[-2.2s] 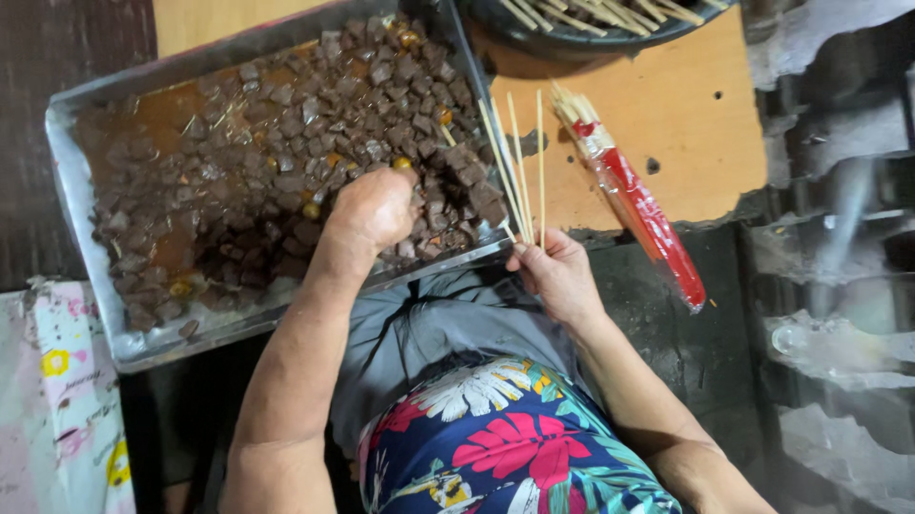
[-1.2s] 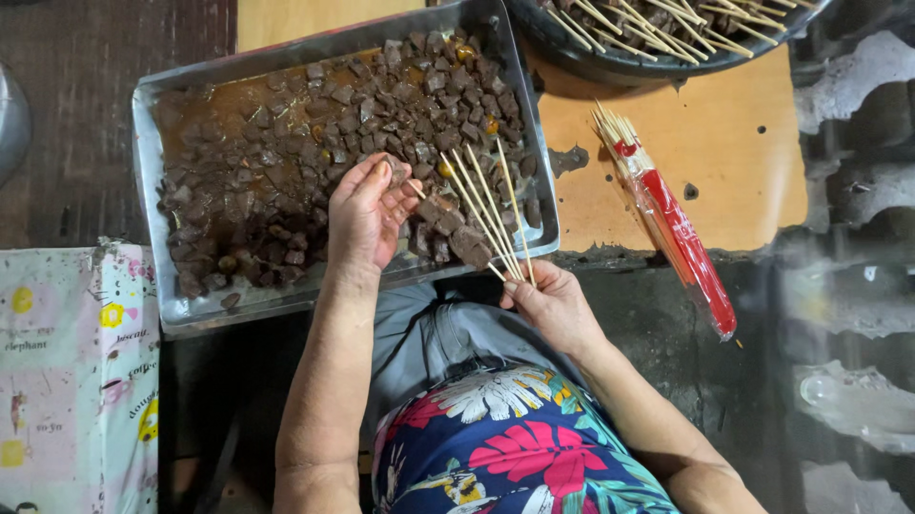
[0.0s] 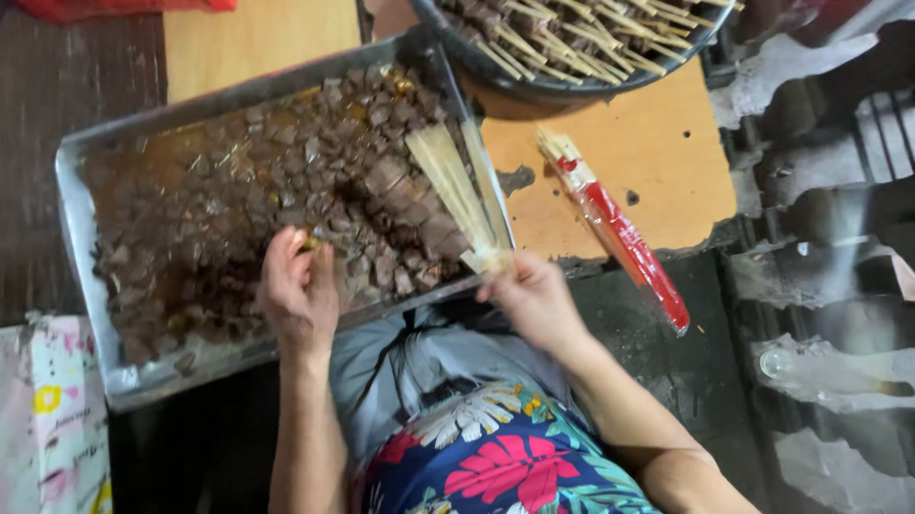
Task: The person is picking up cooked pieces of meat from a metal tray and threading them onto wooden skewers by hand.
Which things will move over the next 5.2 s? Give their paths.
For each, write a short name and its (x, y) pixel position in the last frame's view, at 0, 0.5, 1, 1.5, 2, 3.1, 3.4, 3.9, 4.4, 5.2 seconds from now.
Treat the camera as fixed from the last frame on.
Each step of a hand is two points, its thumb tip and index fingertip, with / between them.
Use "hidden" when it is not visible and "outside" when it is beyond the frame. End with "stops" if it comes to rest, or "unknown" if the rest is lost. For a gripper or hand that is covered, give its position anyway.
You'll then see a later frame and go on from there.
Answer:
bunch of wooden skewers: (465, 193) hidden hidden hidden (462, 227) (401, 267) (386, 250) (460, 181) (451, 203) (455, 206)
skewer of meat cubes: hidden hidden hidden hidden (446, 230) (381, 289) (358, 270) (428, 189) (420, 221) (426, 220)
brown meat cube: hidden hidden hidden hidden hidden (307, 252) (330, 257) (448, 222) (441, 246) (445, 247)
left hand: (319, 247)/(292, 229) (322, 255)/(293, 242) (315, 256)/(294, 247) (329, 265)/(315, 256) (381, 260)/(370, 232) (306, 243)/(313, 237) (326, 247)/(334, 244) (364, 259)/(354, 237) (371, 244)/(371, 233) (366, 243)/(366, 234)
right hand: (493, 277)/(488, 283) outside unknown

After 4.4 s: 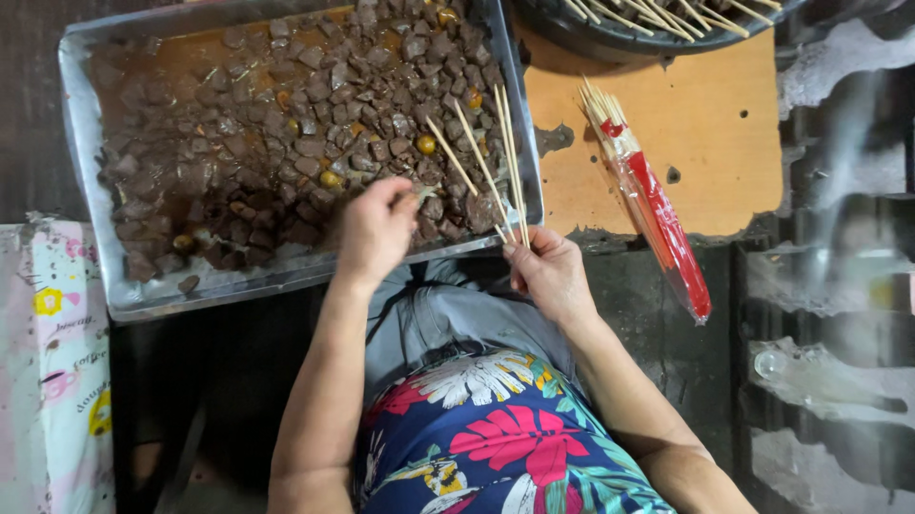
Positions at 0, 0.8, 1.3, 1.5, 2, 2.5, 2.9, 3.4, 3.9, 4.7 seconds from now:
bunch of wooden skewers: (502, 168) (506, 173) (495, 184) (486, 185) (534, 166) (513, 177) (468, 208) (450, 210) (461, 179) (517, 168)
skewer of meat cubes: (467, 183) (474, 183) (465, 194) (456, 197) (499, 171) (482, 188) (440, 221) (424, 227) (433, 201) (483, 178)
brown meat cube: (485, 211) (488, 213) (485, 225) (477, 227) (512, 205) (500, 219) (464, 247) (442, 249) (448, 230) (498, 212)
brown meat cube: hidden hidden hidden hidden hidden (426, 170) (376, 155) (373, 167) (435, 212) (489, 187)
left hand: (415, 199)/(416, 188) (409, 197)/(412, 188) (409, 192)/(410, 186) (394, 184)/(390, 162) (423, 196)/(432, 177) (436, 178)/(431, 163) (363, 148)/(377, 142) (377, 165)/(383, 156) (397, 196)/(395, 182) (435, 226)/(435, 213)
right hand: (507, 246)/(505, 248) (512, 248)/(508, 247) (507, 256)/(505, 254) (502, 259)/(501, 257) (534, 239)/(530, 243) (522, 254)/(520, 251) (494, 277)/(491, 275) (468, 282)/(466, 279) (480, 256)/(474, 255) (517, 244)/(514, 244)

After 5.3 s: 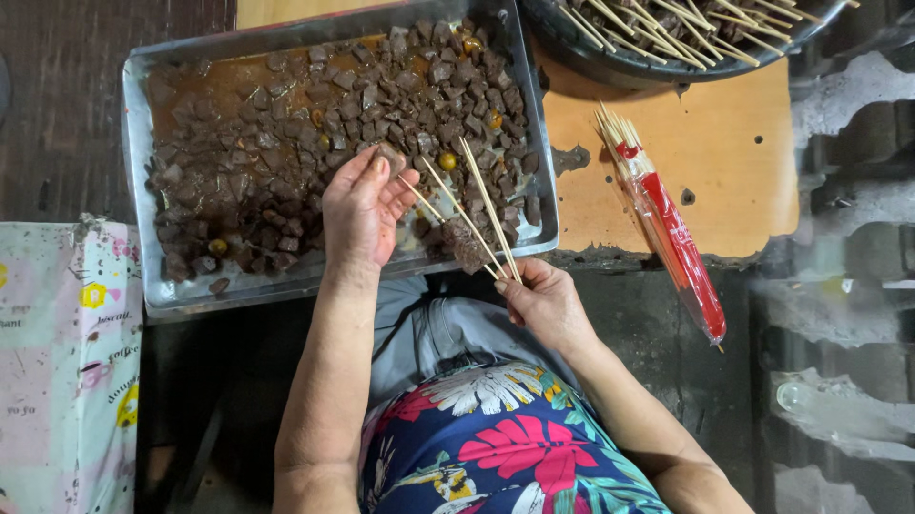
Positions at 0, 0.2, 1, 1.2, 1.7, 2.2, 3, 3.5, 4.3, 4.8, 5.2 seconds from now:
bunch of wooden skewers: (479, 214) (477, 215) (458, 197) (463, 196) (469, 183) (415, 185) (415, 191) (436, 198) (429, 203) (440, 193) (461, 167)
skewer of meat cubes: (449, 228) (446, 231) (423, 216) (431, 214) (437, 202) (387, 208) (388, 213) (410, 216) (403, 223) (408, 210) (424, 184)
brown meat cube: (472, 254) (469, 255) (446, 242) (452, 241) (457, 229) (415, 233) (415, 236) (435, 241) (428, 247) (437, 236) (449, 217)
brown meat cube: (457, 234) (456, 235) (431, 225) (438, 222) (443, 209) (396, 216) (397, 220) (417, 224) (412, 230) (421, 220) (435, 197)
brown meat cube: (389, 158) (387, 163) (413, 205) (422, 202) (425, 189) (375, 198) (375, 204) (398, 207) (392, 216) (400, 202) (418, 178)
brown meat cube: hidden hidden hidden hidden hidden hidden (256, 175) (344, 173) (355, 194) (381, 186) (398, 158)
left hand: (379, 162)/(388, 147) (382, 168)/(386, 151) (328, 212)/(314, 192) (248, 198)/(231, 184) (154, 205)/(153, 196) (248, 208)/(222, 210) (252, 194)/(248, 162) (322, 164)/(330, 153) (332, 164)/(349, 165) (265, 205)/(257, 192) (199, 186)/(184, 165)
right hand: (499, 285)/(496, 281) (495, 285)/(492, 282) (475, 270)/(471, 270) (481, 268)/(478, 269) (485, 257)/(482, 258) (448, 252)/(445, 253) (449, 261)/(446, 259) (464, 266)/(461, 267) (457, 270)/(453, 269) (465, 260)/(462, 263) (480, 243)/(477, 247)

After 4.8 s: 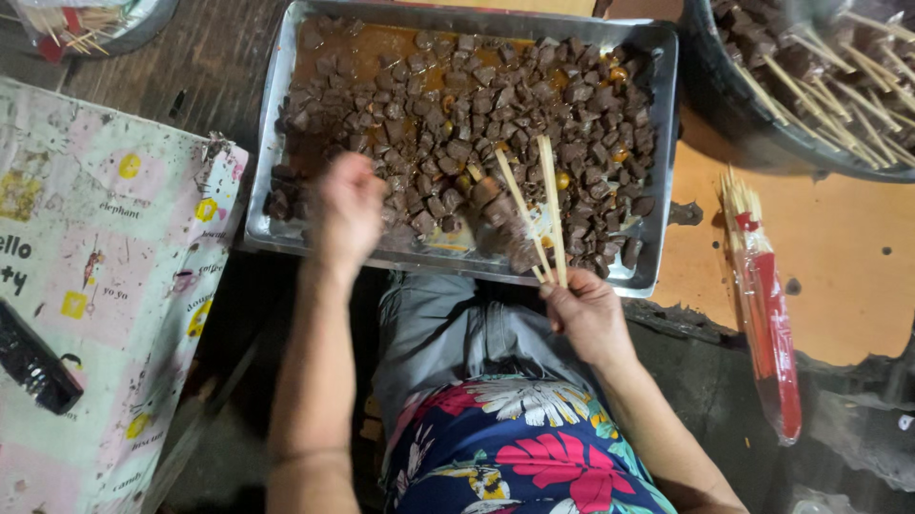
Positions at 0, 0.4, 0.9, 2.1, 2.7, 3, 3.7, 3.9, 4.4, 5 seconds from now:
bunch of wooden skewers: (540, 214) (570, 195) (554, 199) (503, 227) (496, 225) (494, 228) (499, 216) (491, 213) stops
skewer of meat cubes: (505, 221) (528, 201) (517, 208) (466, 239) (462, 238) (459, 239) (458, 219) (459, 224) stops
brown meat cube: (525, 254) (542, 239) (532, 243) (492, 268) (484, 269) stops
brown meat cube: (513, 234) (535, 217) (522, 222) (477, 250) (471, 250) stops
brown meat cube: (499, 211) (524, 194) (510, 198) (459, 232) stops
brown meat cube: (486, 191) (512, 170) (499, 176) (440, 213) (436, 215) (435, 215) (435, 213) (435, 213) (434, 212) (441, 208)
brown meat cube: hidden hidden hidden (410, 171) (422, 181) (423, 190) (435, 171) (425, 172) (419, 181) (427, 186)
left hand: (377, 179)/(373, 165) (314, 144)/(309, 122) (362, 200)/(374, 184) (393, 161)/(396, 147) (409, 171)/(411, 161) (410, 177)/(413, 169) (445, 183)/(451, 185) (443, 185)/(453, 185) (391, 154)/(417, 155) (395, 176)/(407, 164)
right hand: (545, 285)/(541, 286) (566, 273)/(562, 276) (553, 273)/(549, 275) (521, 300)/(517, 295) (513, 299)/(507, 296) (509, 300)/(503, 298) (499, 287)/(498, 288) (494, 282)/(494, 283) (496, 285)/(494, 286) (501, 287)/(497, 288)

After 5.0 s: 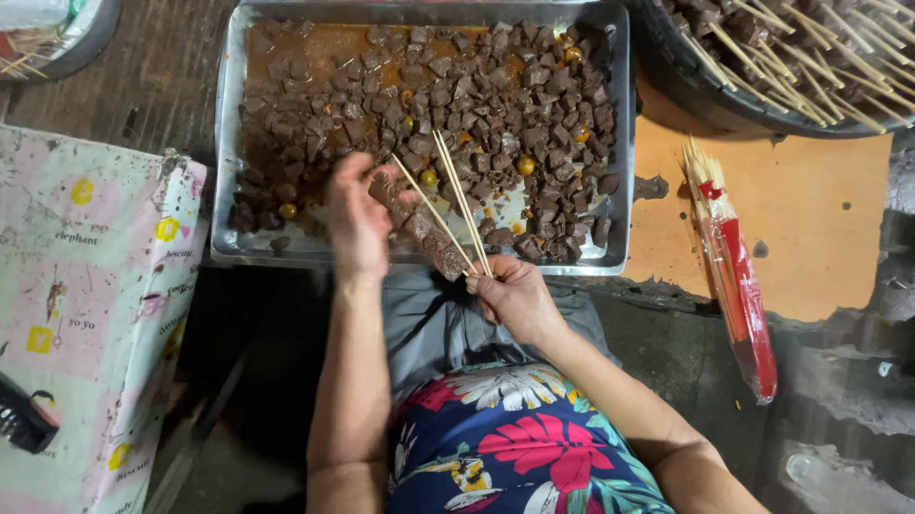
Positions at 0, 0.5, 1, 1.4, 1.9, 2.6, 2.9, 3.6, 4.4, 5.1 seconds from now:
bunch of wooden skewers: (455, 207) (637, 80) (594, 122) (566, 150) (536, 180) (500, 218) (488, 222) (470, 222) (530, 201) (489, 227)
skewer of meat cubes: (420, 224) (584, 124) hidden hidden hidden hidden hidden hidden hidden hidden
skewer of meat cubes: hidden hidden hidden hidden hidden (484, 225) (467, 232) (445, 246) (495, 215) (458, 241)
brown meat cube: hidden hidden hidden hidden hidden hidden (402, 187) (402, 196) (516, 250) (492, 273)
left hand: (350, 179)/(362, 165) (367, 219)/(342, 203) (367, 219)/(346, 209) (357, 215)/(339, 204) (346, 214)/(336, 199) (431, 217)/(423, 201) (397, 181)/(397, 170) (407, 194)/(408, 183) (463, 211)/(452, 197) (399, 180)/(407, 169)
right hand: (473, 278)/(469, 280) (626, 200)/(622, 210) outside (760, 25)/(746, 22) (564, 245)/(558, 248) (527, 283)/(519, 278) (515, 292)/(509, 282) (489, 293)/(482, 284) (531, 277)/(525, 273) (511, 295)/(503, 285)

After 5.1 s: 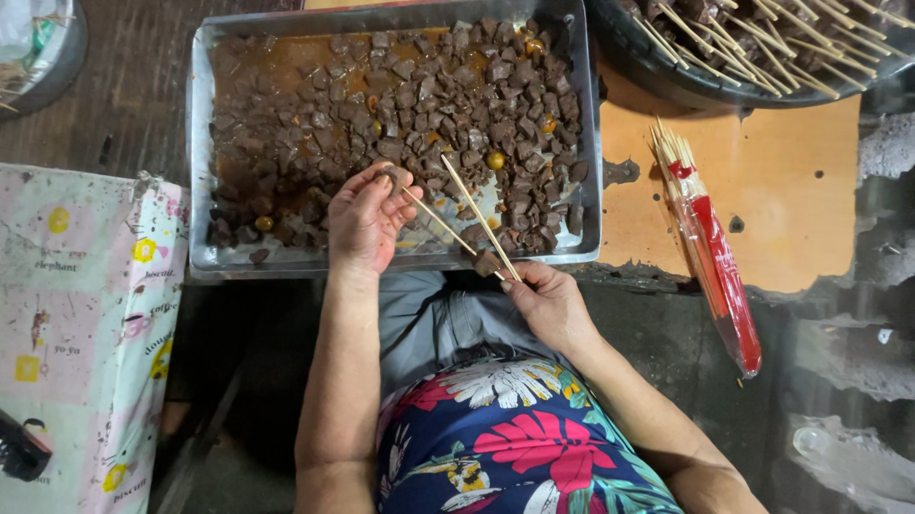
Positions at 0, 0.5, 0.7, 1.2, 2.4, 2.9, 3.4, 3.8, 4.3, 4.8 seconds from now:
bunch of wooden skewers: (480, 217) (455, 215) (459, 202) (514, 185) (474, 211) (463, 210) (611, 164) (652, 164) (582, 183) (522, 207)
skewer of meat cubes: (450, 233) (430, 233) (432, 220) (480, 204) (448, 231) (439, 231) (571, 177) (608, 170) (545, 195) (491, 222)
brown meat cube: (486, 263) (461, 265) (463, 255) (504, 240) (484, 260) (472, 260) (588, 219) (619, 213) (565, 236) (523, 258)
brown meat cube: (396, 178) (409, 213) (442, 233) (488, 221) (464, 244) (453, 246) (577, 198) (611, 193) (553, 217) (505, 241)
brown meat cube: hidden hidden hidden (403, 150) (388, 181) (428, 220) (567, 174) (605, 168) (541, 194) (488, 222)
brown meat cube: hidden hidden hidden hidden hidden hidden hidden hidden (481, 169) (441, 160)
left hand: (385, 176)/(392, 164) (406, 209)/(412, 200) (439, 226)/(445, 221) (411, 156)/(394, 126) (384, 169)/(397, 166) (428, 201)/(439, 207) (499, 193)/(504, 187) (541, 197)/(553, 162) (480, 157)/(485, 148) (425, 144)/(436, 140)
right hand: (506, 284)/(498, 275) (482, 285)/(473, 277) (481, 280)/(473, 273) (520, 262)/(514, 258) (505, 282)/(498, 275) (492, 282)/(483, 275) (597, 246)/(590, 243) (629, 239)/(621, 236) (581, 262)/(575, 260) (542, 282)/(533, 276)

